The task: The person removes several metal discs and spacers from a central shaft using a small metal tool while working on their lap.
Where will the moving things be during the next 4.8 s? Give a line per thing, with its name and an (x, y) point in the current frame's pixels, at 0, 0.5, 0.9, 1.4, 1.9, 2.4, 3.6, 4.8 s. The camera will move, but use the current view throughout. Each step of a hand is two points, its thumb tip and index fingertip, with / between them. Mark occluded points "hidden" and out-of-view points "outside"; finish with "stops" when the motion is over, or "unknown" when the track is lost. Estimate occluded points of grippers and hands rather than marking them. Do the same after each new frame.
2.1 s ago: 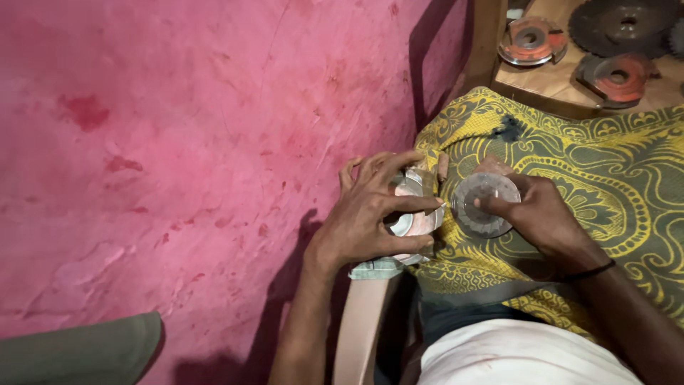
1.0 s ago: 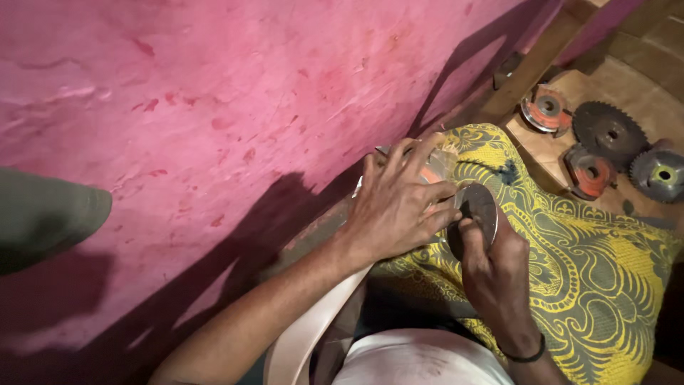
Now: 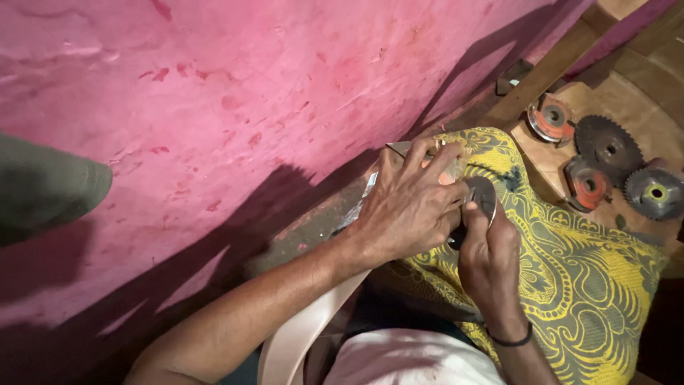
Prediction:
left hand: (459, 218)/(456, 198) (453, 224)/(448, 206) (456, 215)/(459, 190) (455, 213)/(459, 188) (457, 211)/(462, 187) (465, 216)/(479, 183) (458, 219)/(479, 187) (452, 222)/(469, 195)
right hand: (474, 206)/(465, 199) (482, 218)/(466, 202) (477, 211)/(466, 201) (475, 209)/(465, 198) (472, 211)/(467, 200) (472, 210)/(471, 189) (469, 209)/(478, 182) (468, 209)/(466, 190)

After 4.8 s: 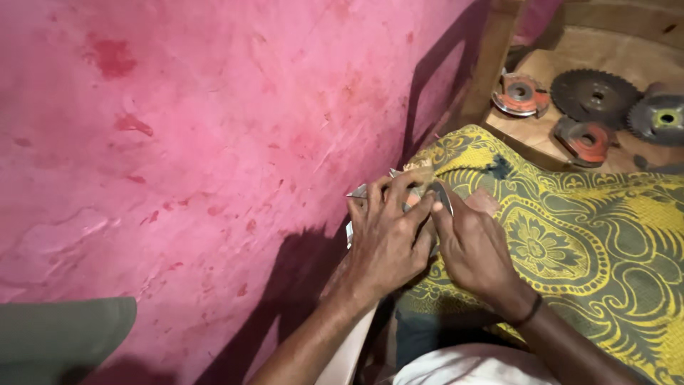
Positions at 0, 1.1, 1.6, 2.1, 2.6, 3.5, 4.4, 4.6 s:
orange and silver cutter head: (391, 211) (393, 224) (394, 225) (366, 221) (349, 208) (417, 216) (423, 220) (418, 219)
thin metal grinding disc: (440, 206) (487, 230) (491, 231) (511, 225) stops
left hand: (430, 231)/(433, 201) (399, 246)/(392, 216) (400, 248)/(396, 215) (370, 240)/(367, 205) (358, 229)/(351, 193) (435, 242)/(447, 207) (439, 253)/(456, 192) (441, 258)/(434, 175)
right hand: (441, 211)/(437, 194) (483, 221)/(502, 210) (484, 227)/(502, 211) (403, 314)/(399, 241) (396, 275)/(394, 213) (480, 215)/(461, 209) (448, 231)/(436, 228) (448, 235)/(436, 233)

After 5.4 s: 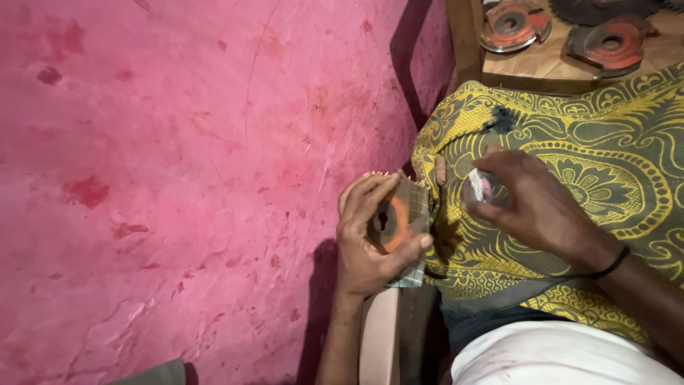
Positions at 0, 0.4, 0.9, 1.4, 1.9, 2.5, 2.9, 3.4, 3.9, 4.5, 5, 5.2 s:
thin metal grinding disc: (492, 190) (486, 193) (485, 189) (516, 150) (547, 141) (476, 173) (477, 175) (478, 170) (509, 183) (479, 158) (494, 127) (481, 157)
left hand: (427, 239)/(397, 179) (439, 244)/(405, 184) (432, 245)/(383, 177) (429, 270)/(388, 188) (421, 262)/(381, 181) (442, 250)/(402, 186) (435, 258)/(400, 186) (432, 255)/(396, 188) (430, 253)/(394, 183) stops
right hand: (468, 207)/(478, 162) (466, 226)/(470, 167) (471, 215)/(481, 163) (500, 159)/(521, 126) (547, 132)/(529, 121) (488, 171)/(473, 160) (479, 180)/(480, 187) (479, 173)/(479, 157) (498, 179)/(508, 170) (503, 179)/(487, 131) (532, 128)/(493, 130) (498, 154)/(497, 168)

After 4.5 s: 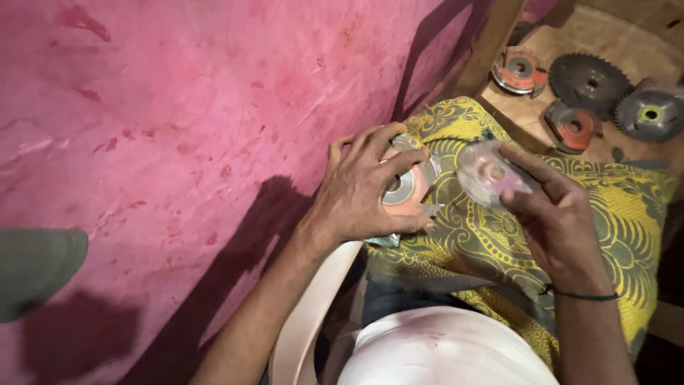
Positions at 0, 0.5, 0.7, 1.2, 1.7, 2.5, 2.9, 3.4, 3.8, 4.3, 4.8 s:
thin metal grinding disc: (496, 173) (524, 155) (475, 177) (492, 177) (499, 179) (490, 206) (476, 218) (473, 210) (478, 219) (474, 209) (479, 218)
right hand: (509, 200)/(510, 156) (555, 171)/(517, 157) (491, 181)/(479, 193) (499, 191)/(510, 162) (511, 194)/(505, 175) (487, 188)/(495, 165) (457, 201)/(471, 175) (456, 194)/(473, 171) (461, 193)/(477, 171) (461, 195)/(477, 171) (462, 198)/(481, 175)

